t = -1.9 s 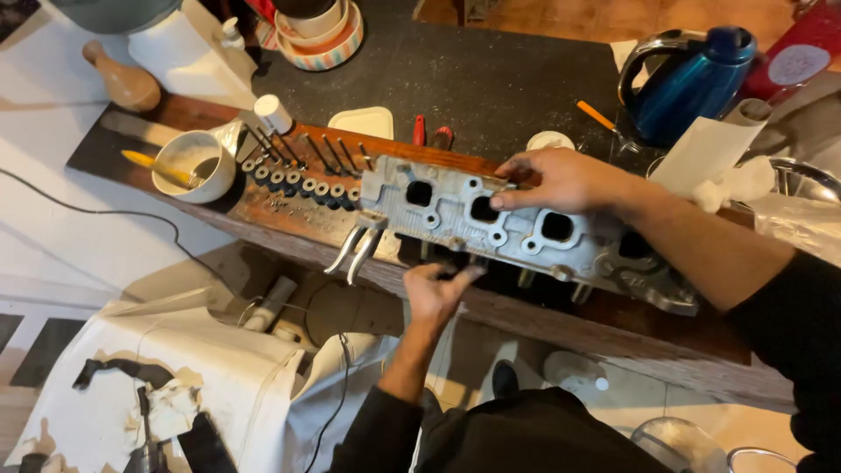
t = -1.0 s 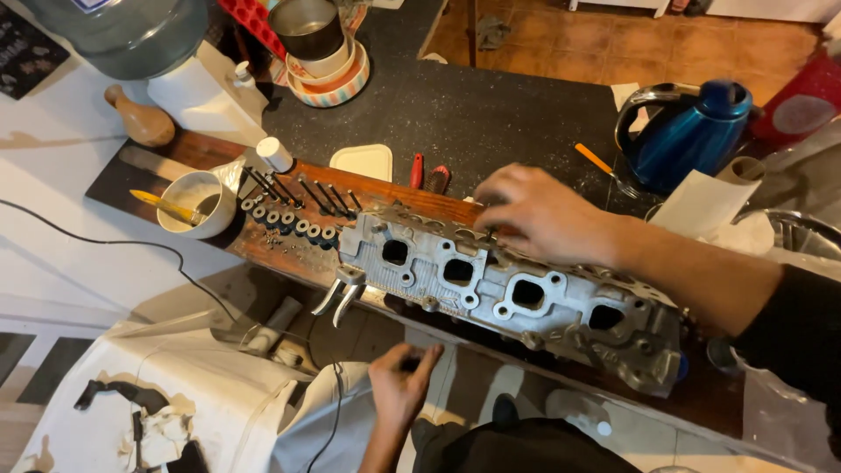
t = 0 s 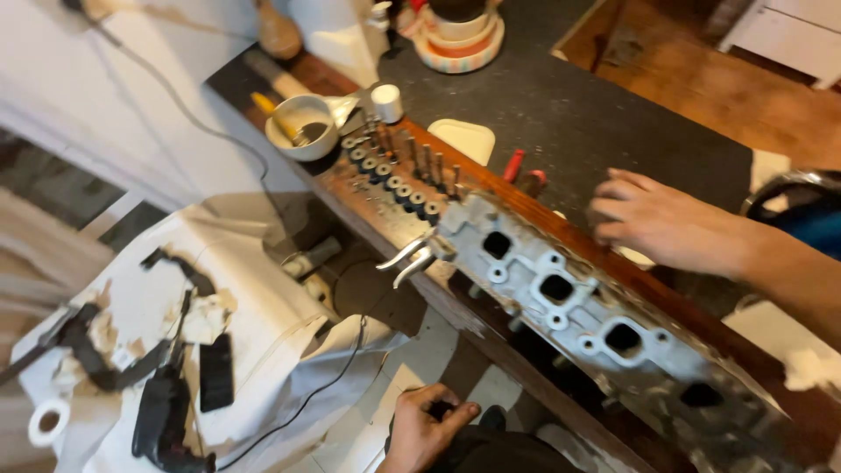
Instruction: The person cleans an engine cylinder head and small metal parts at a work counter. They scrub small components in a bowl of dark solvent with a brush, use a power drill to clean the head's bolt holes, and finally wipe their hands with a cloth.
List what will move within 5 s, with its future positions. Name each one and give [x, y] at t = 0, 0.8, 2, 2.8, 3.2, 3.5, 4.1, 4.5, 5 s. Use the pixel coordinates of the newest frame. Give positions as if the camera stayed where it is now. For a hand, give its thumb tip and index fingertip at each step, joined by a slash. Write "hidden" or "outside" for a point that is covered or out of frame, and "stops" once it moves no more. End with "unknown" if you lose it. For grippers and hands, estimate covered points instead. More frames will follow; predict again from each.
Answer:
yellow-handled brush: [277, 117] [268, 112] [246, 104] [242, 95] [247, 100] [243, 97] [250, 100] [247, 98] [238, 91]
dark metal engine valve: hidden [333, 85] [305, 107] stops
left hand: [472, 410]/[459, 416] [272, 102]/[250, 98] [243, 95]/[248, 101] [240, 85]/[243, 93] [243, 92]/[248, 97] [241, 88]/[244, 93] [247, 90]/[250, 98] [245, 91]/[247, 95] [234, 82]/[238, 89]
right hand: [625, 243]/[608, 237] [334, 91]/[339, 84] [302, 115]/[304, 112] [301, 116]/[303, 110] stops

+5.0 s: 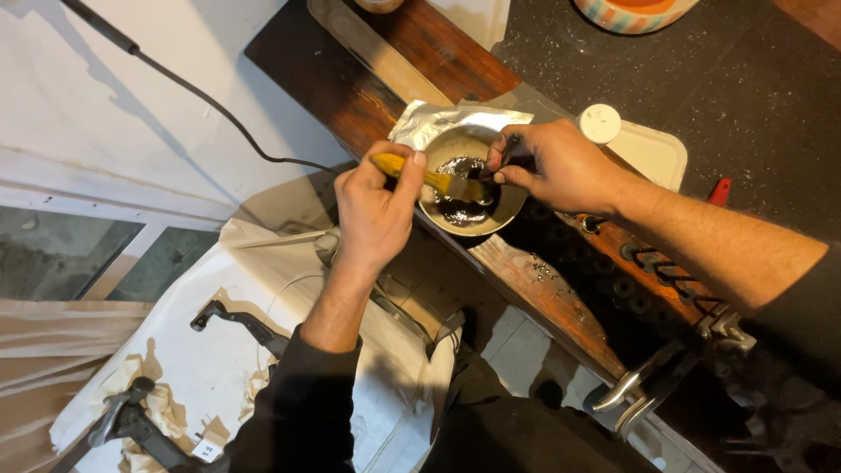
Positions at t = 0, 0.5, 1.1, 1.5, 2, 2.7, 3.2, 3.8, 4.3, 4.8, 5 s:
yellow-handled brush: [430, 177] [436, 184] [424, 178] [431, 178] [432, 177] [434, 178] [415, 177] [414, 181] [416, 201] [422, 196] [411, 193]
dark metal engine valve: [498, 166] [495, 166] [495, 166] [492, 166] [492, 167] [496, 174] [485, 176] [484, 178] [474, 190] [478, 185] [481, 188]
left hand: [420, 157]/[423, 165] [433, 165]/[433, 171] [425, 164]/[423, 168] [432, 166]/[431, 170] [429, 163]/[428, 167] [439, 177]/[433, 176] [402, 166]/[405, 168] [413, 172]/[415, 172] [412, 193]/[415, 194] [420, 187]/[423, 187] [414, 182]/[413, 185]
right hand: [496, 179]/[497, 160] [492, 180]/[497, 163] [490, 176]/[497, 159] [487, 175]/[492, 157] [489, 179]/[486, 158] [490, 185]/[491, 171] [480, 191]/[479, 171] [490, 195]/[482, 181] [487, 182]/[478, 175] [486, 163]/[489, 168] [488, 165]/[498, 171]

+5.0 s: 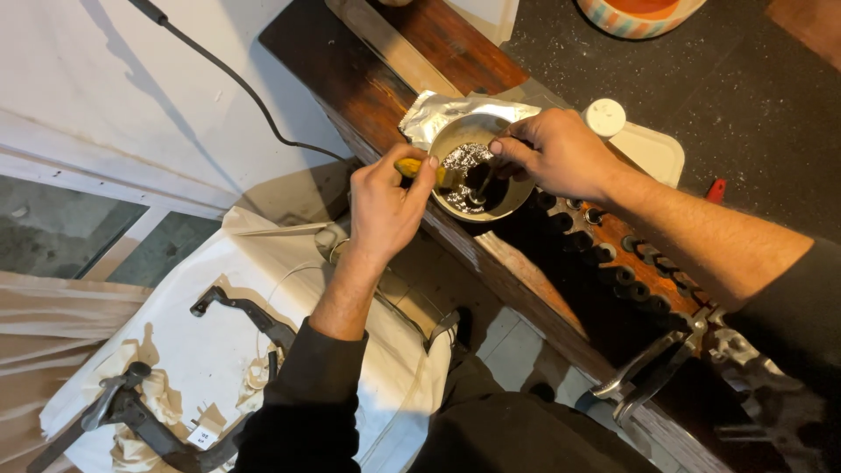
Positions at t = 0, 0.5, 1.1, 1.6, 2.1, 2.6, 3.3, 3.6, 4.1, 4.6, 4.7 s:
yellow-handled brush: [426, 172] [434, 161] [440, 167] [449, 161] [451, 170] [441, 167] [457, 172] [463, 172] [465, 173] [461, 166] [460, 164]
dark metal engine valve: [490, 173] [494, 172] [482, 175] [485, 168] [492, 167] [499, 172] [674, 197] [659, 215] [632, 221] stops
dark metal engine valve: hidden hidden hidden hidden hidden hidden [677, 243] [670, 242] [661, 240] [654, 239] [652, 236]
left hand: [428, 162]/[427, 165] [431, 148]/[432, 154] [441, 157]/[441, 159] [456, 162]/[451, 162] [451, 165]/[450, 168] [435, 156]/[433, 161] [441, 157]/[432, 158] [445, 158]/[434, 161] [447, 158]/[441, 163] stops
right hand: [498, 150]/[507, 159] [500, 182]/[493, 166] [493, 168]/[494, 167] [495, 142]/[507, 157] [502, 149]/[507, 154] [508, 168]/[505, 165] [729, 198]/[696, 184] [690, 215]/[675, 204] [646, 229]/[637, 216] [666, 254]/[674, 211] [668, 249]/[677, 226]

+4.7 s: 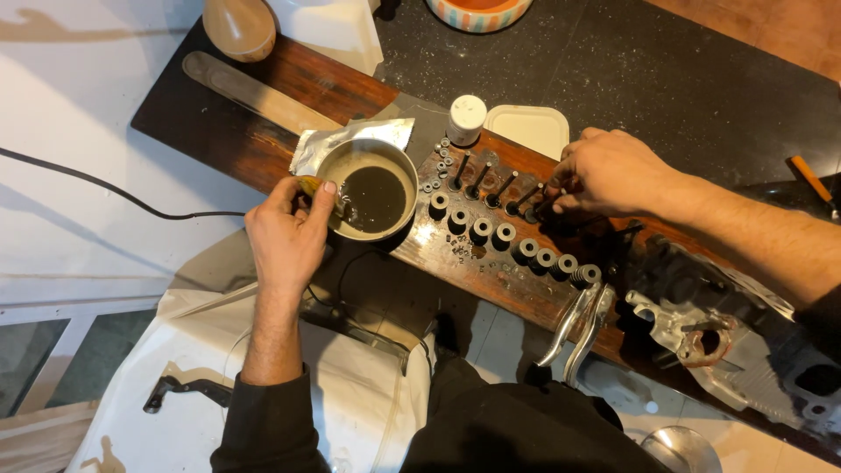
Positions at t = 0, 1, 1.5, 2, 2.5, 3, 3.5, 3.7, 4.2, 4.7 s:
dark metal engine valve: [549, 204] outside outside outside outside outside outside outside outside outside
left hand: [327, 187]/[320, 194] [295, 273]/[262, 251] outside outside outside outside outside outside outside outside
right hand: [563, 211]/[567, 188] outside outside outside outside outside outside outside outside outside

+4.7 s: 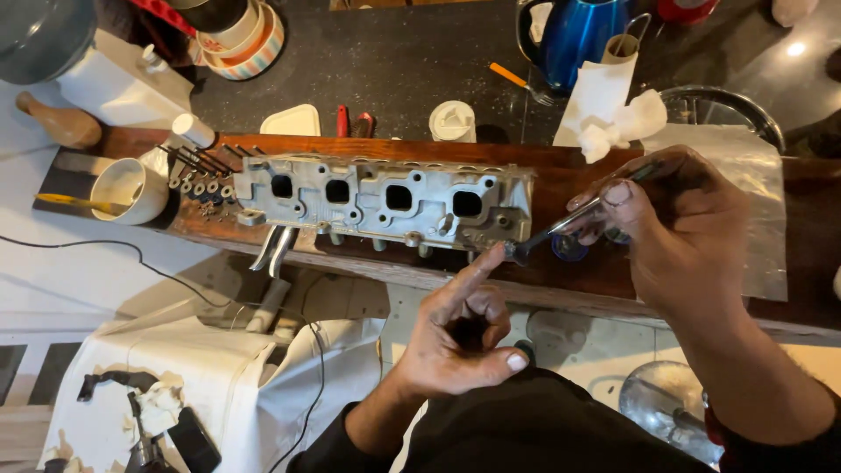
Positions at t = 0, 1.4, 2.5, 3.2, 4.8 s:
dark metal engine valve: [578, 213] [587, 216] [597, 217] [592, 219] hidden
left hand: [520, 358]/[502, 246] [521, 329]/[499, 244] [523, 303]/[529, 267] [528, 286]/[544, 264] [151, 335]/[134, 332]
right hand: [610, 195]/[617, 185] [600, 205]/[627, 192] [611, 196]/[633, 204] [603, 194]/[629, 198] unknown

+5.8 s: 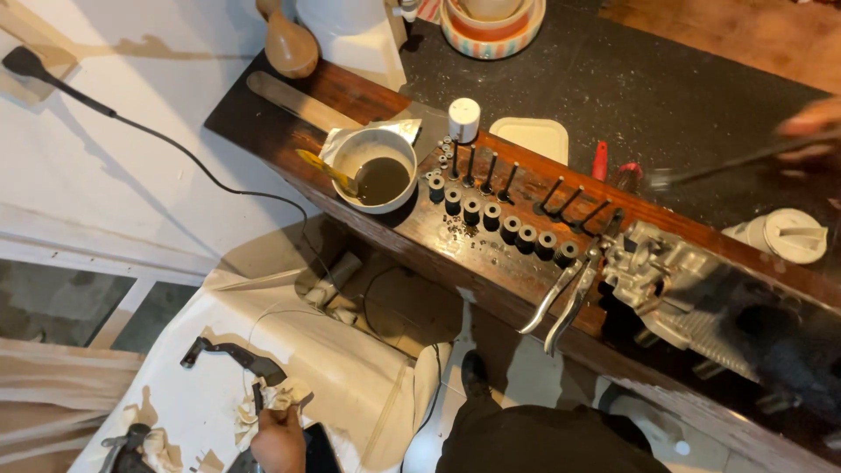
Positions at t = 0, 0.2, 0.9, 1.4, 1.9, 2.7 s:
dark metal engine valve: hidden [538, 152] [384, 161] [378, 151] [399, 165] [507, 86]
left hand: [295, 410]/[282, 419] [294, 404]/[263, 407] [335, 366]/[309, 358] [334, 358]/[309, 349] [346, 348]/[325, 339] [372, 348]/[349, 337]

